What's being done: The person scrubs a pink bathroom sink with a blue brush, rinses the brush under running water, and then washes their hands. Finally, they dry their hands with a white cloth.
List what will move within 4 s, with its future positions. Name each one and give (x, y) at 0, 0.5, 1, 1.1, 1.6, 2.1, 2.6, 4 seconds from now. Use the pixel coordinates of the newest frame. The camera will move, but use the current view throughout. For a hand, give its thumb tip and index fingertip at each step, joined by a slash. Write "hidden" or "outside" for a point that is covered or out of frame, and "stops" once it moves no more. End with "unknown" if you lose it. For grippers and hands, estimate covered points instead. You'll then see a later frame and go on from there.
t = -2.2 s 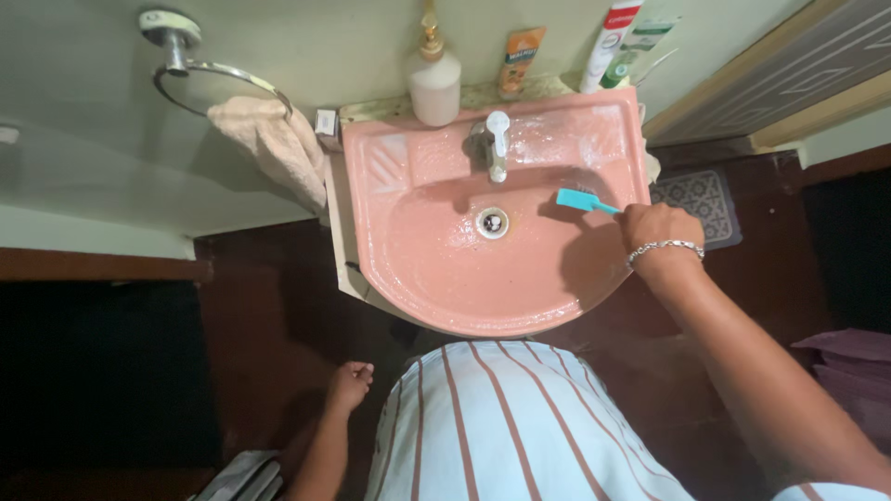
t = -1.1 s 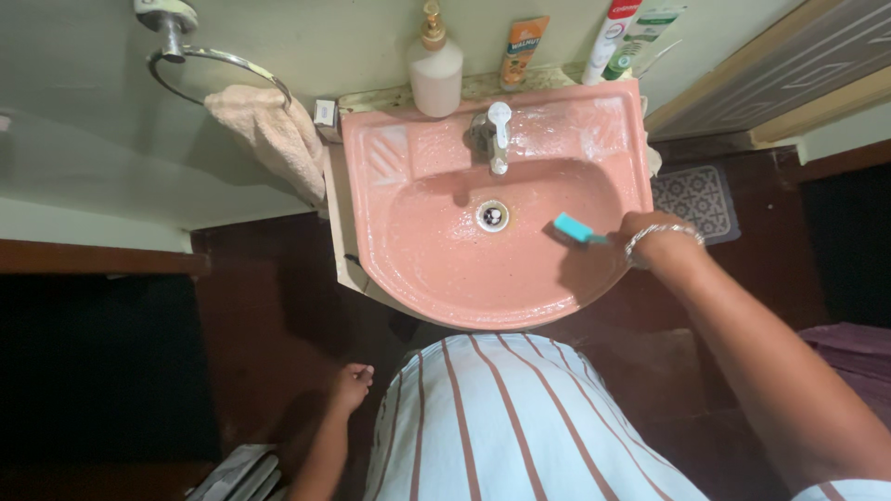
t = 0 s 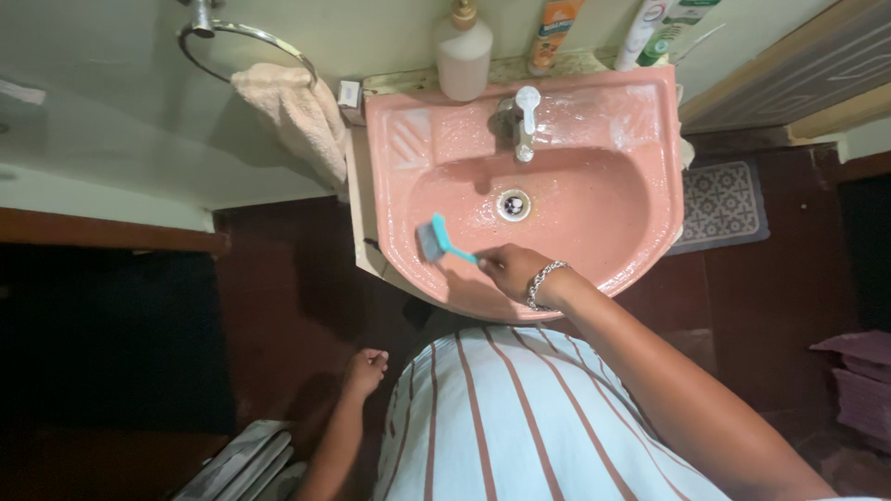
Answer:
blue scrub brush: (468, 257) (548, 274) (528, 281) (562, 279) (595, 262) (673, 153) (690, 158) (602, 125)
left hand: (389, 349)/(386, 352) (389, 349)/(387, 353) (390, 348)/(388, 351) (389, 347)/(386, 349) (387, 346)/(385, 348) (386, 345)/(383, 346) (401, 352)/(398, 354) (366, 338)/(364, 343)
right hand: (480, 267)/(473, 261) (564, 286)/(554, 277) (554, 313)/(536, 284) (592, 295)/(574, 279) (608, 291)/(607, 275) (695, 186)/(688, 157) (712, 183)/(704, 165) (613, 159)/(610, 128)

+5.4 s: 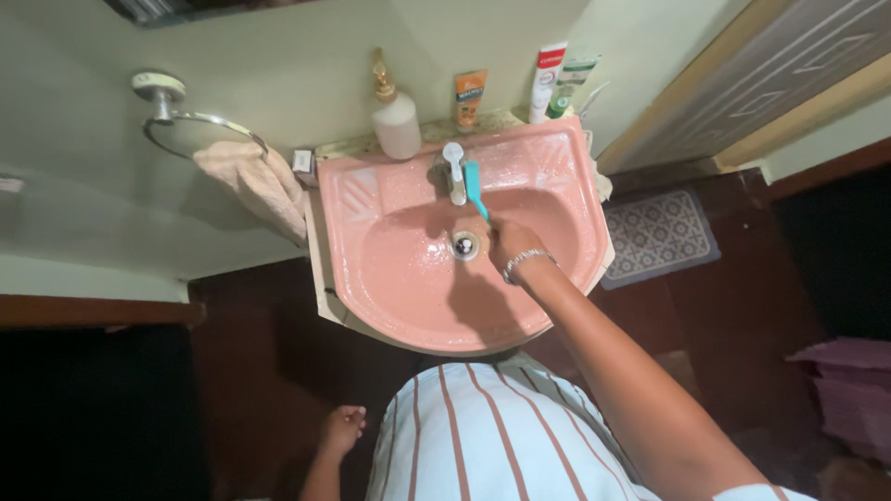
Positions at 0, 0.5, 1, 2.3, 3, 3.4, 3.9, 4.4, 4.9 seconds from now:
blue scrub brush: (483, 212) (487, 202) (477, 196) (517, 241) (520, 219) (509, 224) (458, 229) (519, 222) (476, 230)
left hand: (368, 402)/(366, 406) (363, 404)/(361, 408) (353, 420)/(352, 425) (351, 422)/(350, 426) (357, 417)/(356, 421) (352, 421)/(351, 426) (352, 418)/(350, 422) (354, 435)/(355, 440) (351, 433)/(350, 437)
right hand: (493, 232)/(487, 216) (502, 228)/(495, 203) (498, 235)/(485, 192) (536, 256)/(535, 245) (537, 236)/(531, 218) (527, 235)/(522, 225) (481, 236)/(472, 231) (536, 233)/(533, 224) (490, 236)/(486, 231)

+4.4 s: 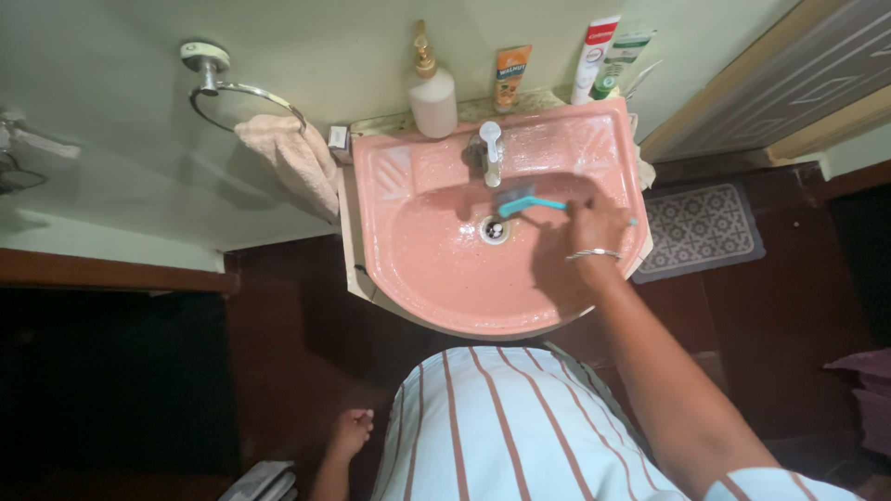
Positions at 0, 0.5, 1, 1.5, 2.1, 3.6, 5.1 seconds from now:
blue scrub brush: (557, 205) (511, 210) (487, 206) (522, 212) (528, 210) (427, 208) (427, 160)
right hand: (574, 217)/(571, 208) (526, 217)/(521, 212) (508, 210)/(503, 208) (531, 219)/(536, 215) (539, 214)/(538, 213) (457, 216)/(436, 208) (445, 168)/(434, 162)

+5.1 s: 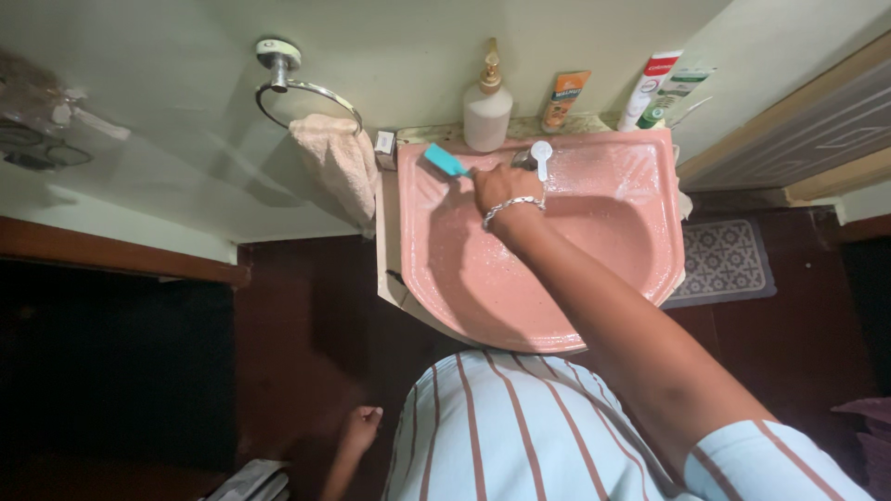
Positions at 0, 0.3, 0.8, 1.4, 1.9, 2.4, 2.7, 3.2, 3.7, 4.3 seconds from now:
blue scrub brush: (471, 175) (489, 180) (481, 195) (475, 211) (464, 272) (489, 297) (509, 294) (596, 305) (621, 313) (644, 326)
right hand: (488, 184)/(477, 178) (506, 191)/(502, 186) (504, 208)/(490, 198) (494, 213)/(476, 209) (493, 274)/(471, 264) (515, 288)/(487, 291) (538, 288)/(518, 293) (621, 298)/(596, 301) (637, 329)/(633, 315) (670, 344)/(655, 329)

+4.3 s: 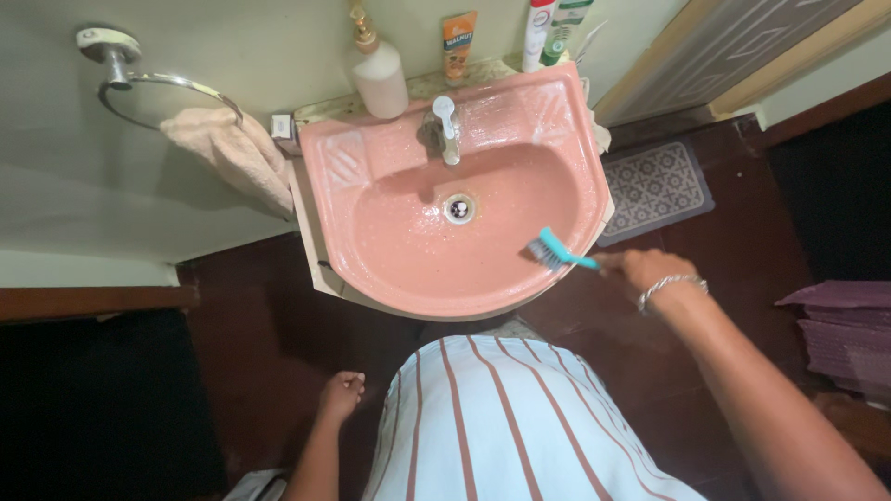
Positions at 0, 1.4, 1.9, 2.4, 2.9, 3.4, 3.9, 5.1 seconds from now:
blue scrub brush: (586, 262) (623, 250) (640, 186) (617, 210) (589, 129) (596, 131) (609, 119) (551, 122)
left hand: (365, 372)/(362, 375) (372, 368)/(369, 372) (372, 365)/(367, 382) (370, 379)/(370, 388) (367, 389)/(366, 396) (368, 402)/(369, 412) (369, 386)/(368, 390) (371, 391)/(372, 397)
right hand: (611, 274)/(597, 263) (646, 273)/(630, 254) (657, 196)/(648, 188) (620, 221)/(623, 217) (597, 145)/(600, 144) (608, 158)/(606, 142) (623, 133)/(619, 131) (560, 140)/(559, 128)

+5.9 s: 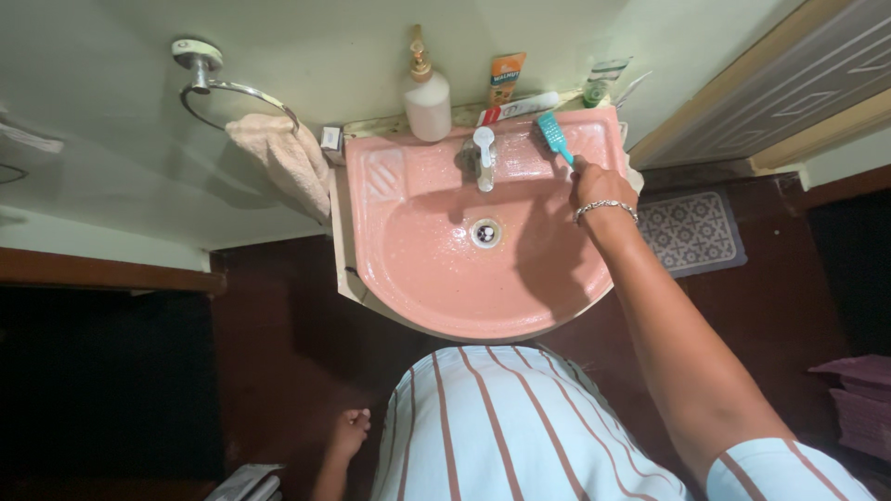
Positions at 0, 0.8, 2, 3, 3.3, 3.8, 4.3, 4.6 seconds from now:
blue scrub brush: (569, 159) (580, 155) (625, 171) (618, 227) (597, 260) (579, 267) (531, 260) (524, 230)
left hand: (375, 399)/(375, 409) (375, 397)/(374, 402) (376, 391)/(374, 400) (373, 398)/(372, 407) (374, 398)/(372, 408) (376, 381)/(373, 386) (378, 268)/(369, 265) (467, 184)/(454, 150)
right hand: (582, 176)/(578, 165) (584, 176)/(582, 165) (618, 184)/(628, 182) (619, 237)/(621, 223) (606, 263)/(581, 267) (586, 270)/(563, 274) (530, 271)/(532, 262) (530, 236)/(527, 227)

